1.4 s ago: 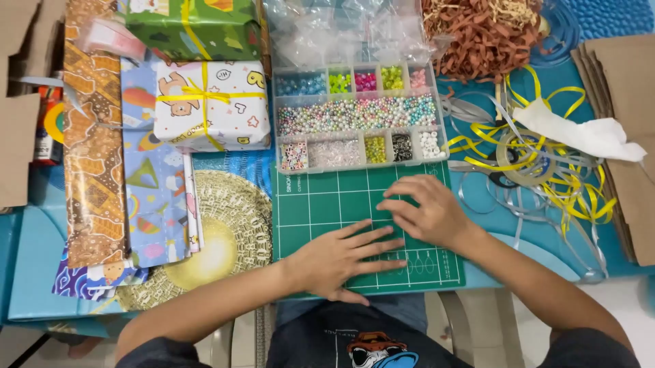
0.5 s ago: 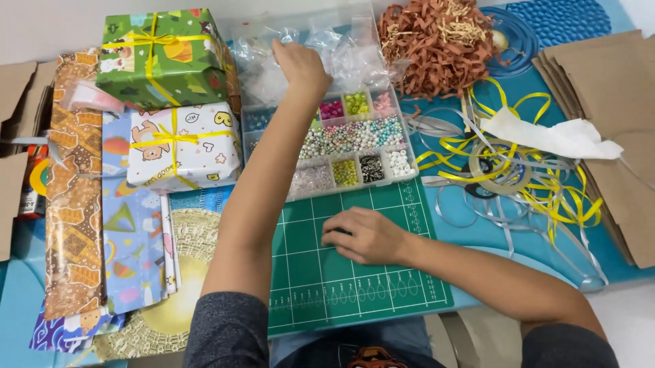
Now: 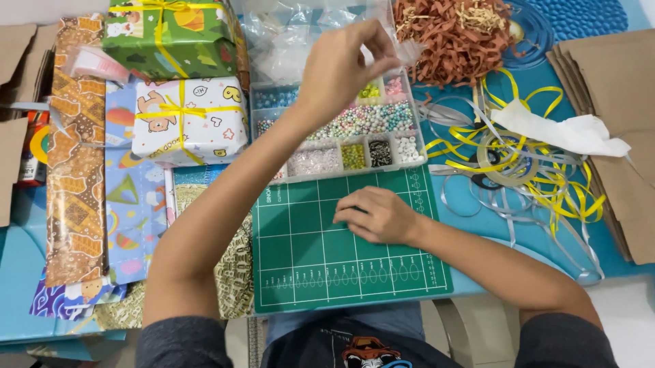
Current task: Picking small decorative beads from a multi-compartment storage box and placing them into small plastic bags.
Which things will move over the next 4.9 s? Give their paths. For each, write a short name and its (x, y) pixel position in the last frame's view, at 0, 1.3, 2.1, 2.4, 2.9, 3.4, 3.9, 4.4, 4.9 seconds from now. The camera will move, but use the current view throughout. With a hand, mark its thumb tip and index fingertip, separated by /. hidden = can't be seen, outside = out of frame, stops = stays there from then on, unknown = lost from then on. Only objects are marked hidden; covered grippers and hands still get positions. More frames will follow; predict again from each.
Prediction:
small clear plastic bag: (406, 53) (331, 203) (336, 206) (330, 214) (334, 219) (333, 219) (336, 216) (333, 213) (333, 210)
left hand: (400, 62)/(388, 58) (343, 214)/(333, 197) (339, 211)/(336, 210) (343, 221)/(337, 213) (338, 207)/(355, 206) (337, 208)/(353, 208) (333, 203)/(352, 205) (330, 197)/(352, 200) (329, 195)/(351, 195)
right hand: (344, 219)/(338, 220) (350, 207)/(348, 198) (351, 203)/(347, 199) (343, 216)/(341, 212) (344, 211)/(346, 207) (342, 211)/(343, 208) (340, 212)/(340, 214) (341, 210)/(339, 208) (345, 201)/(341, 199)

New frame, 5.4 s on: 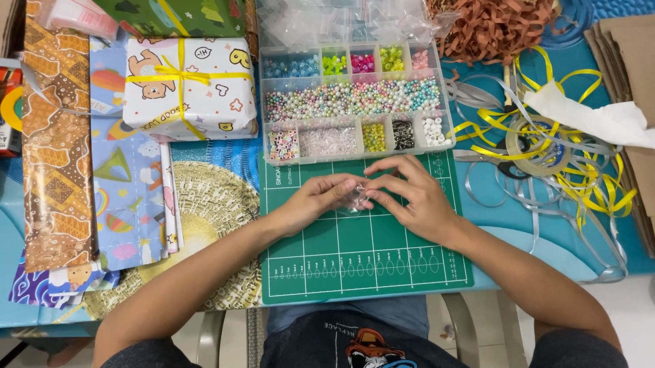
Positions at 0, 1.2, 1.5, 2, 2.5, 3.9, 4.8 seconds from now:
small clear plastic bag: (354, 198) (353, 191) (349, 191) (352, 190) (350, 190) (346, 188) (348, 185)
pinch of blue beads: hidden hidden hidden hidden hidden (303, 65) (354, 168)
left hand: (354, 180)/(375, 180) (349, 173)/(375, 177) (348, 177)/(374, 178) (348, 177)/(374, 179) (346, 177)/(374, 178) (343, 173)/(369, 171) (344, 167)/(367, 175)
right hand: (368, 190)/(364, 188) (343, 93)/(328, 89) (319, 67)/(284, 67) (282, 68)/(280, 76) (268, 72)/(280, 73) (307, 74)/(299, 64) (367, 167)/(354, 164)

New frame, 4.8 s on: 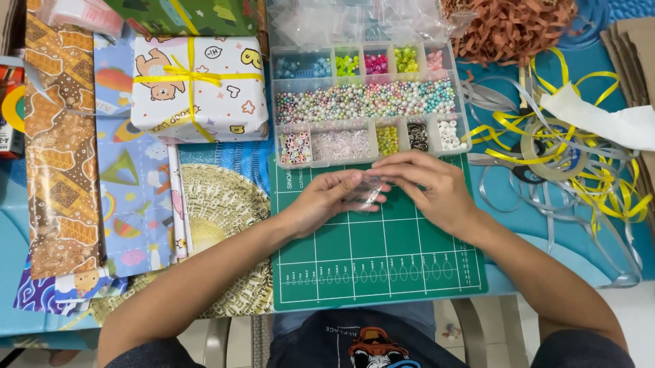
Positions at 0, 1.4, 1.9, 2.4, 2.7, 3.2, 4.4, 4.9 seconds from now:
pinch of blue beads: (372, 175) (369, 191) (363, 197) (364, 197) (362, 199) (362, 199) (358, 195) (359, 194)
pinch of blue beads: hidden hidden hidden hidden hidden hidden (326, 91) (372, 174)
right hand: (386, 174)/(372, 171) (380, 183)/(363, 158) (385, 144)/(370, 130) (302, 69)/(311, 67) (305, 67)/(313, 73) (297, 70)/(312, 74) (332, 94)/(326, 90) (380, 176)/(371, 167)

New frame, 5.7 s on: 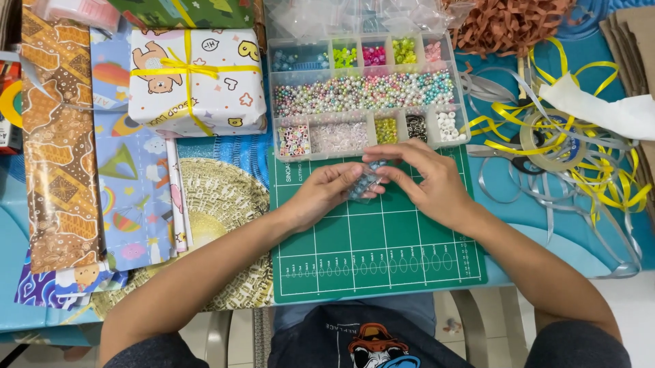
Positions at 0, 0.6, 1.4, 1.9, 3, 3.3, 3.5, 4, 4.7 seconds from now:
small clear plastic bag: (365, 182) (365, 182) (362, 188) (370, 178) (373, 176) (372, 180) (370, 183) (372, 171) (371, 170)
left hand: (360, 167)/(381, 170) (360, 166)/(380, 170) (358, 168)/(377, 168) (372, 184)/(379, 168) (368, 177)/(370, 166) (370, 178)/(370, 167) (370, 182)/(371, 176) (375, 194)/(371, 170) (375, 192)/(373, 168)
right hand: (378, 168)/(367, 148) (380, 167)/(362, 142) (372, 183)/(369, 176) (381, 170)/(379, 165) (387, 161)/(385, 158) (385, 164)/(383, 160) (381, 169)/(379, 166) (391, 162)/(393, 151) (388, 163)/(395, 141)

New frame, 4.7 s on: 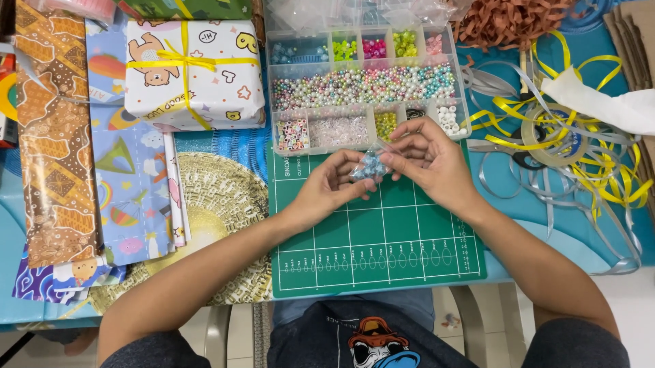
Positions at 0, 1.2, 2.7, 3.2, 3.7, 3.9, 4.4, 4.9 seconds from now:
small clear plastic bag: (370, 165) (384, 181) (448, 178) stops
small clear plastic bag: hidden hidden hidden (371, 5) (389, 188) (387, 186) (384, 188) (391, 189)
left hand: (374, 187)/(372, 162) (371, 184)/(376, 185) (327, 20)/outside (373, 20)/outside (410, 194)/(399, 186) (401, 187)/(393, 182) (394, 180)/(405, 167) (392, 177)/(407, 176)
right hand: (388, 158)/(394, 136) (394, 166)/(387, 156) (452, 125)/(455, 127) (498, 92)/(501, 92) (424, 150)/(420, 143) (410, 165)/(404, 160) (396, 178)/(399, 175) (397, 189)/(389, 194)

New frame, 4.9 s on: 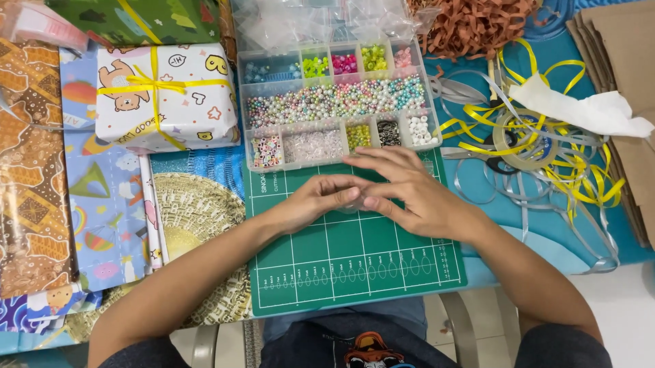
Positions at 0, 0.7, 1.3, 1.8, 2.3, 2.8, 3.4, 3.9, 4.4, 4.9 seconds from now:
small clear plastic bag: (360, 200) (354, 188) stops
pinch of pastel pearl beads: hidden hidden (378, 90) (364, 154) (357, 163) (355, 165) (351, 196) stops
left hand: (361, 189)/(378, 186) (349, 169)/(378, 173) (346, 168)/(375, 174) (346, 168)/(372, 170) (345, 166)/(370, 168) (345, 165)/(369, 171) (347, 165)/(371, 169) stops
right hand: (363, 201)/(358, 205) (396, 94)/(386, 90) (379, 94)/(376, 88) (367, 155)/(363, 145) (362, 164)/(356, 156) (363, 164)/(355, 159) (364, 162)/(361, 114) (401, 99)/(395, 78) (381, 102)/(372, 92) (375, 93)/(370, 93)

